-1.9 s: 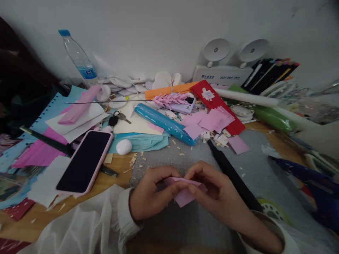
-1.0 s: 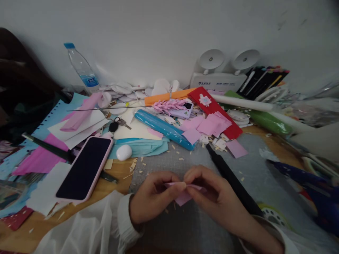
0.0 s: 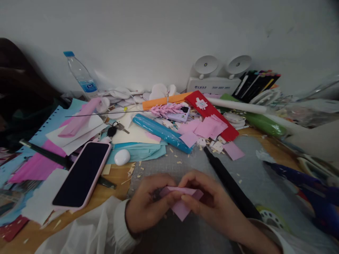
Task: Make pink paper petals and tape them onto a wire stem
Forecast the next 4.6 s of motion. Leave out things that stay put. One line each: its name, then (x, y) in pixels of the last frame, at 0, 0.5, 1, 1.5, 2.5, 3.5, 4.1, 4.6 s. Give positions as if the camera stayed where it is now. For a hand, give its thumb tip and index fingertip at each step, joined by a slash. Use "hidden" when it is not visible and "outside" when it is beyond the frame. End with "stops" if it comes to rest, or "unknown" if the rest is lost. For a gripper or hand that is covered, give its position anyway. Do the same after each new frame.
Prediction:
left hand: (183, 193)/(179, 200) (181, 193)/(181, 195) (178, 190)/(180, 198) (178, 192)/(178, 199) (182, 185)/(179, 197) (184, 187)/(180, 197) stops
right hand: (180, 193)/(181, 193) (181, 189)/(181, 192) (181, 190)/(179, 193) (180, 190)/(178, 192) (183, 191)/(182, 191) (184, 188)/(183, 188) (182, 188)/(183, 189) (181, 186)/(182, 189)

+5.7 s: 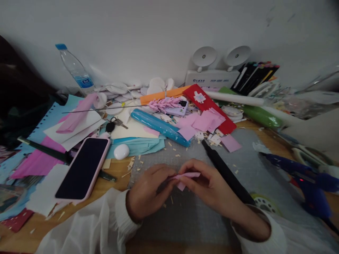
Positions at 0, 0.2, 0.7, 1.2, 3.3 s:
pink paper petal piece: (184, 178) (183, 180) (186, 180) (186, 179) (165, 167)
dark blue hot glue gun: (304, 174) (304, 174) (304, 174) (304, 174) (289, 150)
left hand: (176, 181)/(178, 180) (172, 179)/(177, 183) (183, 179)/(182, 188) (182, 181)/(180, 188) (169, 166)/(168, 169)
right hand: (180, 177)/(180, 177) (179, 179)/(179, 180) (181, 182)/(181, 183) (179, 179)/(181, 182) (248, 158)/(266, 169)

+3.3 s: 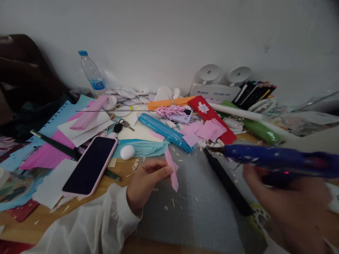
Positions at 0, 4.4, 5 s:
pink paper petal piece: (172, 168) (170, 166) (172, 179)
dark blue hot glue gun: (283, 160) (289, 185) (289, 185)
left hand: (175, 167)/(174, 170) (170, 166)/(172, 169) (178, 192)/(175, 183)
right hand: (247, 166)/(263, 177) (219, 241)/(216, 225) (181, 190)/(184, 190)

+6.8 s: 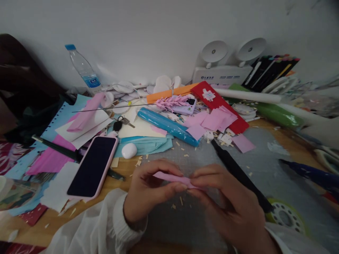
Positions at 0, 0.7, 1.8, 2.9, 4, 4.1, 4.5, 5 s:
pink paper petal piece: (177, 180) (177, 186) (179, 179) (186, 174) (184, 179) (185, 180) (187, 176) (182, 178)
left hand: (186, 189)/(183, 178) (188, 198)/(191, 193) (188, 184)/(190, 178) (184, 167)/(186, 184) (187, 182)/(193, 179) (188, 184)/(193, 181) (187, 178)/(187, 177) (189, 182)/(190, 178)
right hand: (193, 190)/(191, 190) (189, 195)/(191, 192) (191, 182)/(193, 182) (206, 178)/(197, 181) (195, 178)/(190, 182) (196, 182)/(190, 189) (199, 176)/(192, 172) (194, 185)/(193, 190)

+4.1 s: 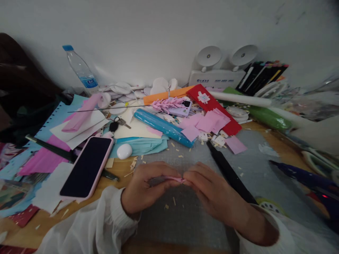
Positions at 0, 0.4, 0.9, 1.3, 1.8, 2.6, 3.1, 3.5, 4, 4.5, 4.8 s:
pink paper petal piece: (177, 180) (180, 176) (175, 178) (182, 184) (173, 177) (180, 166) (168, 165) (183, 176) (186, 180) (186, 181) (190, 183)
left hand: (180, 183)/(184, 180) (179, 178)/(180, 177) (181, 181)/(182, 178) (175, 187)/(192, 188) (182, 174)/(181, 186) (178, 181)/(176, 155) (172, 174)/(177, 170) (180, 185)/(182, 172) (174, 181)/(179, 176) (171, 181)/(181, 180) (171, 182)/(183, 184)
right hand: (187, 181)/(182, 188) (190, 176)/(184, 172) (186, 184)/(185, 190) (183, 180)/(190, 197) (191, 183)/(181, 184) (187, 176)/(186, 189) (177, 191)/(173, 193) (184, 182)/(184, 176) (181, 179)/(185, 180) (184, 186)/(181, 183) (179, 191)/(180, 185)

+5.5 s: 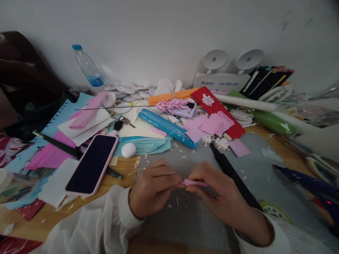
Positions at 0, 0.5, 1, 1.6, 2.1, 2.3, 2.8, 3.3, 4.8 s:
pink paper petal piece: (193, 183) (193, 186) (190, 187) (190, 185) (199, 174) (199, 175) (198, 176) (196, 177) (195, 182)
left hand: (180, 183)/(187, 185) (182, 186)/(188, 190) (183, 186)/(189, 191) (180, 183)/(187, 183) (150, 197)/(153, 226) (178, 246)/(186, 252) unknown
right hand: (187, 189)/(188, 187) (187, 187)/(192, 197) (188, 187)/(193, 198) (188, 176)/(198, 203) (200, 166)/(205, 193) (201, 168)/(205, 194) (198, 169)/(204, 194) (198, 172)/(203, 195) (196, 180)/(202, 202)

